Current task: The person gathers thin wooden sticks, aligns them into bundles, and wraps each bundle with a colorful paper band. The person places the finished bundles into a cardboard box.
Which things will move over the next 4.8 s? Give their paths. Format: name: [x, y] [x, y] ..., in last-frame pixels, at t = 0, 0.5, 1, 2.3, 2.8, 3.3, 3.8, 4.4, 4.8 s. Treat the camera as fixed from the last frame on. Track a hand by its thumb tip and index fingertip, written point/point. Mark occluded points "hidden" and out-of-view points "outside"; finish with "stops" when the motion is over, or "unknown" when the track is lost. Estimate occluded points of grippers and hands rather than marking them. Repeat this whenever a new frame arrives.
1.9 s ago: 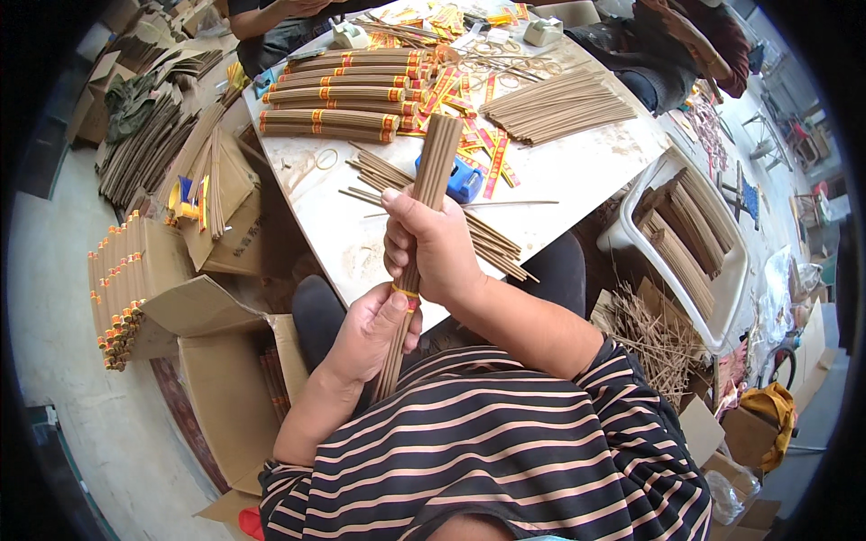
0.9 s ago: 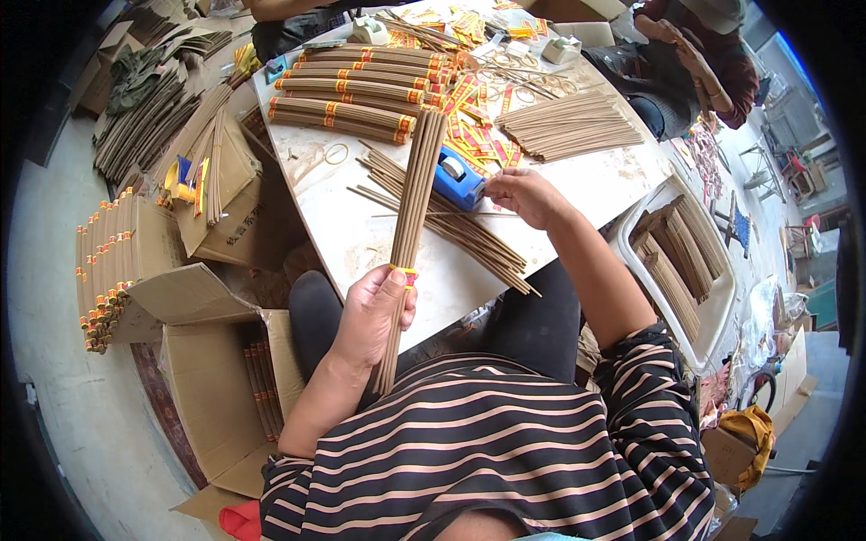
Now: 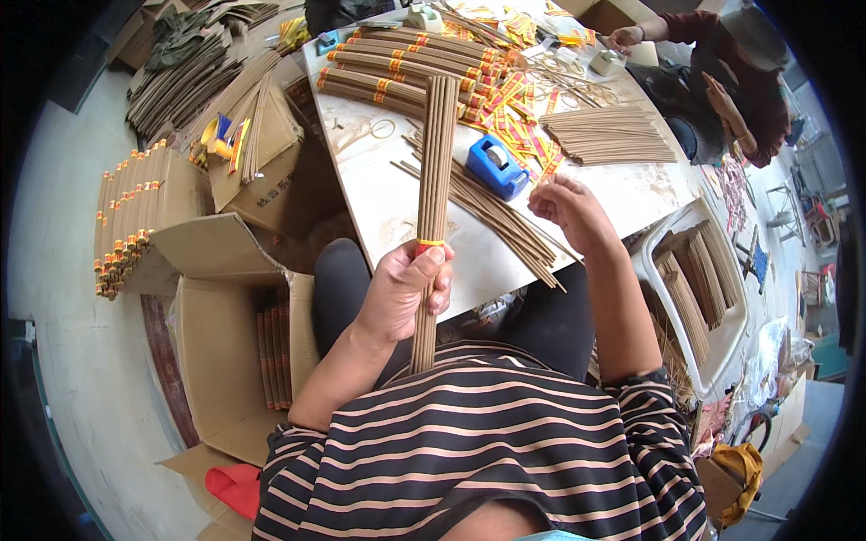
bundle of thin wooden sticks: [432, 226] [450, 243] [457, 241] [460, 238] [407, 220] [393, 227] [412, 226] [417, 241] [418, 250]
left hand: [436, 249]/[450, 257] [469, 278]/[465, 268] [470, 280]/[467, 272] [436, 283]/[472, 214] [439, 204]/[421, 192] [367, 124]/[361, 156] [457, 164]/[424, 165] [477, 207]/[438, 214] [480, 236]/[438, 238]
right hand: [539, 188]/[537, 193] [454, 289]/[462, 290] [455, 277]/[473, 277] [465, 257]/[449, 258] [423, 260]/[418, 217] [378, 264]/[394, 242] [381, 247]/[386, 215] [380, 256]/[380, 238] [381, 258]/[372, 208]

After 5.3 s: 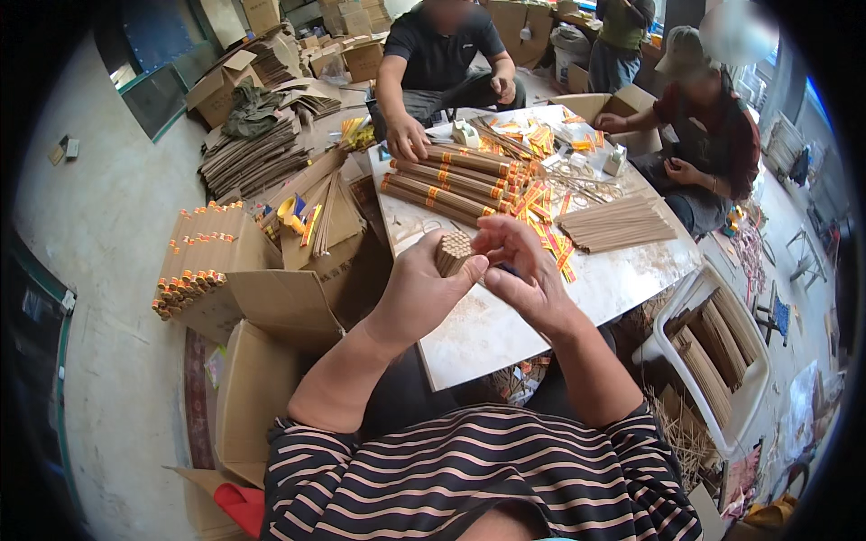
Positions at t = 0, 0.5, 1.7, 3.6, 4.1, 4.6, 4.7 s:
bundle of thin wooden sticks: [444, 281] [439, 392] [443, 372] [450, 382] stops
red and yellow paper band: [555, 265] [555, 265] [563, 276] [514, 380] [509, 369] stops
left hand: [488, 268]/[474, 261] [497, 342]/[502, 350] [476, 341]/[482, 363] [472, 344]/[490, 362] [469, 340]/[483, 365] stops
right hand: [476, 285]/[476, 231] [492, 314]/[497, 320] [563, 257]/[579, 268] [484, 352]/[497, 357] stops

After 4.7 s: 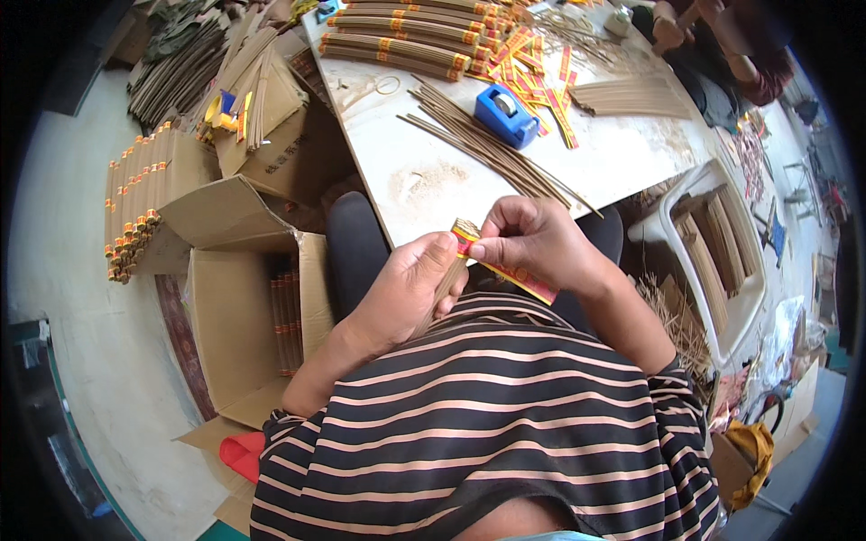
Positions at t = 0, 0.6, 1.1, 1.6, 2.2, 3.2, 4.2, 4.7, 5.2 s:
bundle of thin wooden sticks: [436, 296] [434, 300] [441, 301] [438, 290] [449, 298] [459, 324] [466, 332] [452, 312] [448, 308]
red and yellow paper band: [503, 268] [498, 268] [472, 257] [468, 234] [469, 231] [487, 269] [511, 305] [500, 271] [479, 256]
left hand: [446, 232]/[468, 262] [443, 235]/[469, 265] [452, 246]/[473, 269] [456, 242]/[471, 259] [478, 247]/[476, 254] [504, 277]/[505, 318] [496, 271]/[520, 301] [476, 254]/[497, 273] [461, 251]/[475, 250]
right hand: [470, 251]/[489, 249] [471, 258]/[488, 254] [477, 268]/[494, 244] [477, 256]/[479, 245] [491, 255]/[475, 236] [506, 289]/[494, 269] [521, 303]/[516, 300] [520, 268]/[523, 246] [486, 270]/[498, 271]

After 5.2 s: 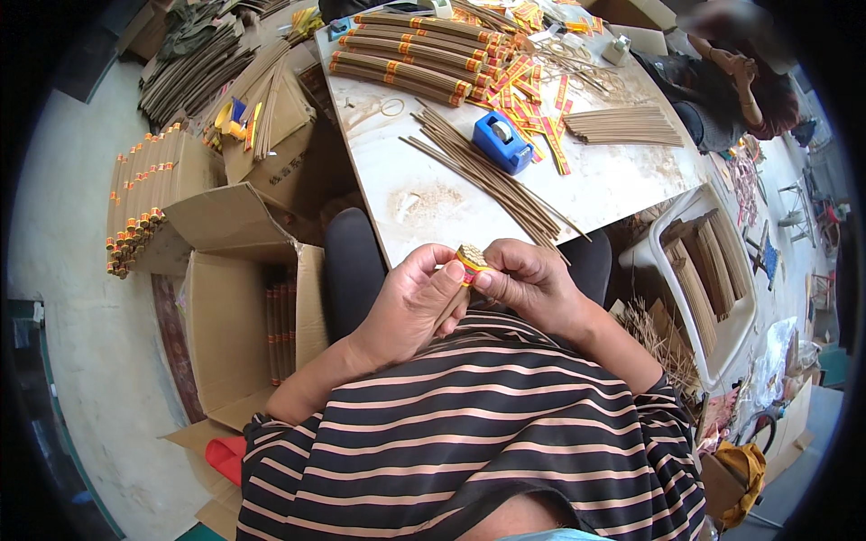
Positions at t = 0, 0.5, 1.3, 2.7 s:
bundle of thin wooden sticks: [438, 318] [440, 322] [442, 321] [426, 300]
left hand: [452, 265]/[466, 265] [450, 269]/[470, 273] [461, 269]/[486, 281] [460, 260]/[469, 280]
right hand: [475, 283]/[487, 286] [477, 296]/[490, 292] [478, 295]/[472, 259] [525, 153]/[528, 159]

